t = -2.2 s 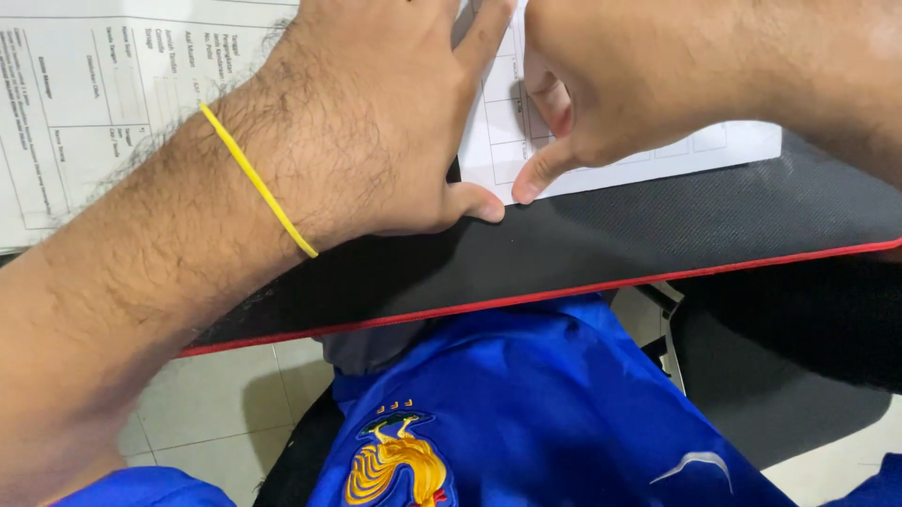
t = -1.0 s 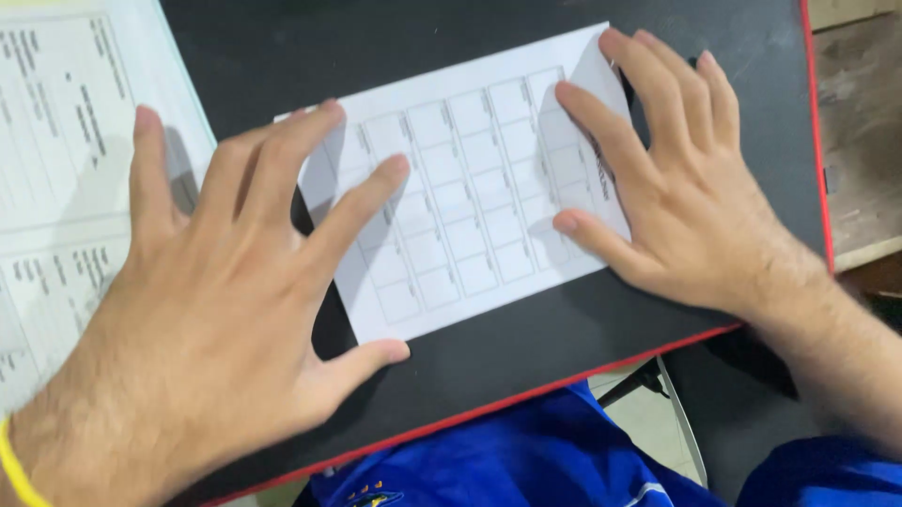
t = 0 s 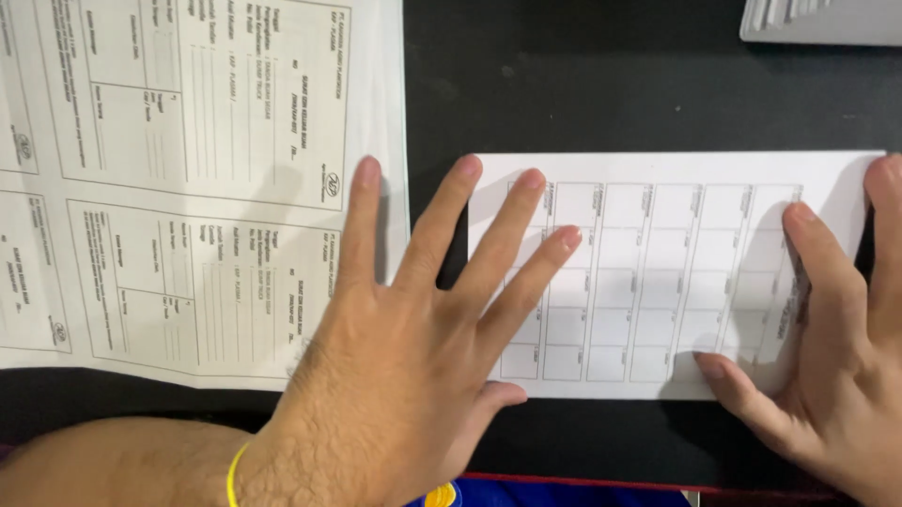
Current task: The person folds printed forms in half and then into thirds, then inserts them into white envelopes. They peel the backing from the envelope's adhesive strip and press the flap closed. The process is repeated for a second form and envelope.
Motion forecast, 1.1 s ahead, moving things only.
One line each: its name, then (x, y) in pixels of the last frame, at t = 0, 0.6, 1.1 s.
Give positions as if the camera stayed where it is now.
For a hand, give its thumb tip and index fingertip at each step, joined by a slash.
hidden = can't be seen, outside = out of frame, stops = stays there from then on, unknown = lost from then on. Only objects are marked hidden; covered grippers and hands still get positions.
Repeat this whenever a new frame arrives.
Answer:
white printed form with a table: (669, 275) (658, 306) (651, 323)
left hand: (526, 403)/(578, 227) (534, 357)/(568, 254) (515, 304)/(560, 226)
right hand: (707, 362)/(805, 219) (693, 388)/(803, 248) (749, 382)/(841, 252)

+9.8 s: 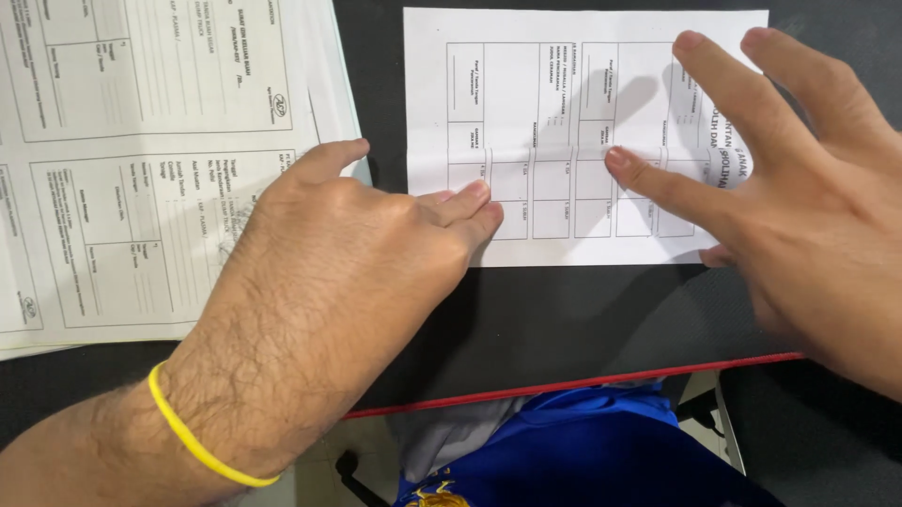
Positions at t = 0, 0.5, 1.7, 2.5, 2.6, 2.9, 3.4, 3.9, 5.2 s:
white printed form with a table: (581, 138) (585, 142) (574, 149) (578, 144) (577, 143) (574, 141) (581, 145) (575, 148) (600, 149)
left hand: (419, 234)/(468, 209) (361, 240)/(476, 198) (544, 211)/(508, 205) (469, 206)/(497, 191) (469, 208)/(517, 171) (449, 233)/(512, 174) (402, 223)/(431, 158) (399, 201)/(419, 164) (405, 190)/(442, 130)
right hand: (726, 239)/(626, 153) (704, 240)/(723, 148) (701, 257)/(752, 169) (732, 194)/(552, 109) (732, 219)/(554, 129) (727, 196)/(563, 136) (611, 141)/(583, 131) (665, 162)/(512, 143) (507, 258)/(504, 147)

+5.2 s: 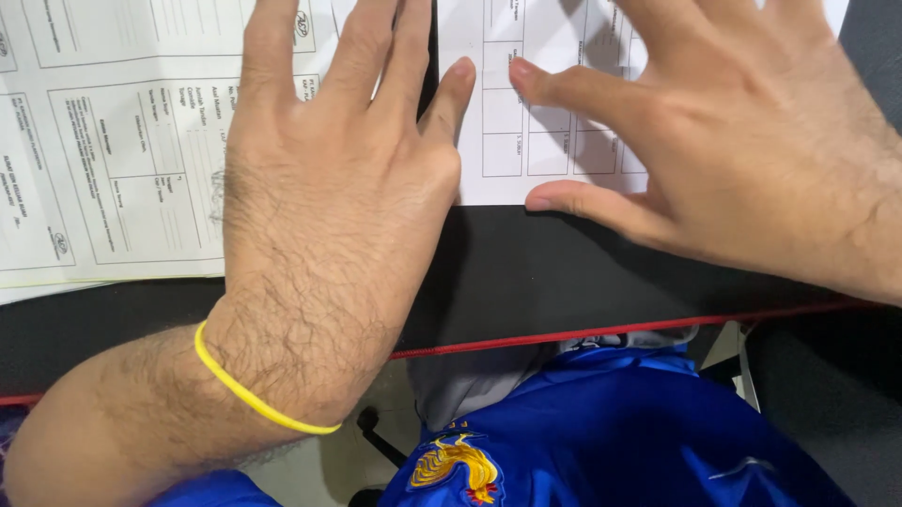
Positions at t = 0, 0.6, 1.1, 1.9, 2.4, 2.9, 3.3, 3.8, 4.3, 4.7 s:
white printed form with a table: (641, 63) (620, 57) (624, 55) (652, 53) (668, 47) (802, 217) (722, 285) (691, 269) (736, 198) (676, 192)
left hand: (421, 116)/(462, 45) (431, 180)/(458, 48) (426, 182)/(447, 42) (506, 91)/outside (501, 75)/outside (662, 192)/(622, 257) (655, 306)/(618, 308) (612, 424)/(554, 267) (568, 207)/(658, 108) (693, 244)/(741, 204)
right hand: (530, 194)/(530, 68) (634, 201)/(669, 61) (778, 197)/(836, 61) (781, 184)/(851, 69) (801, 186)/outside outside (811, 367)/(815, 253) (854, 287)/(806, 255) (785, 307)/(869, 265) (791, 267)/(783, 181)

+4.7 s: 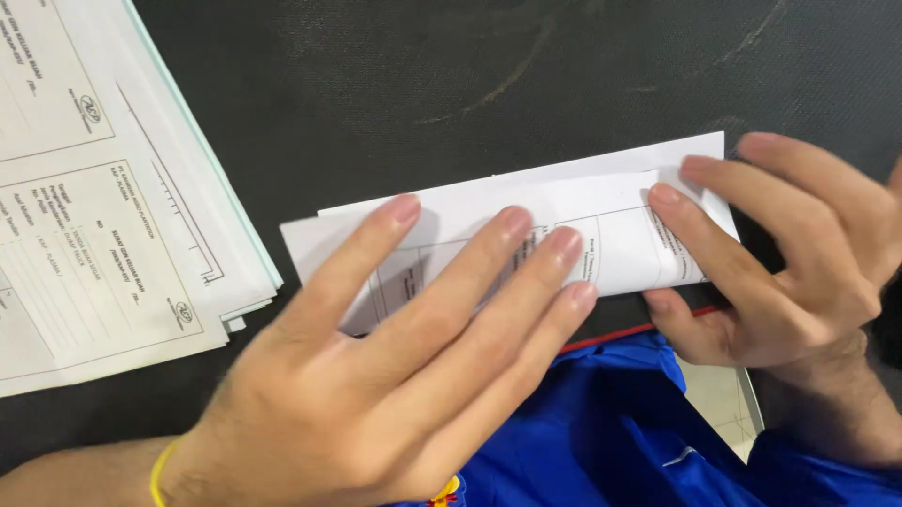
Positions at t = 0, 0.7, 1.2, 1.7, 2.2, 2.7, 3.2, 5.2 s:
white printed form with a table: (521, 232) (516, 234) (515, 239) (521, 238) (527, 237) (510, 230) (545, 231) (520, 293)
left hand: (519, 306)/(558, 260) (542, 300)/(567, 246) (548, 307)/(570, 245) (541, 310)/(572, 245) (548, 301)/(574, 236) (521, 271)/(523, 230) (484, 293)/(462, 209) (437, 319)/(500, 277)
right hand: (659, 293)/(651, 192) (673, 289)/(686, 203) (681, 293)/(690, 193) (681, 291)/(692, 192) (672, 299)/(695, 196) unknown

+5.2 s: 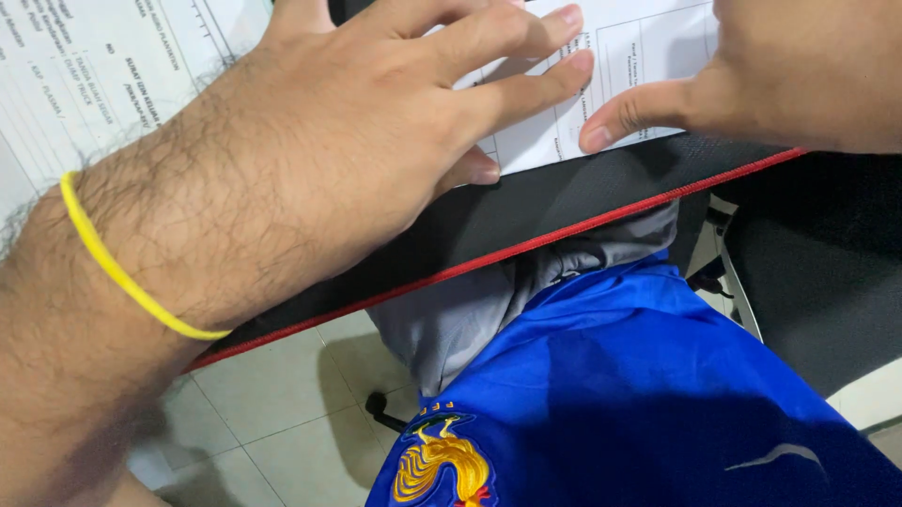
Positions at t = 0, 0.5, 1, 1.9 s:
white printed form with a table: (592, 77) (605, 87) (593, 68) (599, 61)
left hand: (488, 141)/(568, 59) (484, 146)/(577, 57) (471, 161)/(587, 137) (394, 296)/(414, 182)

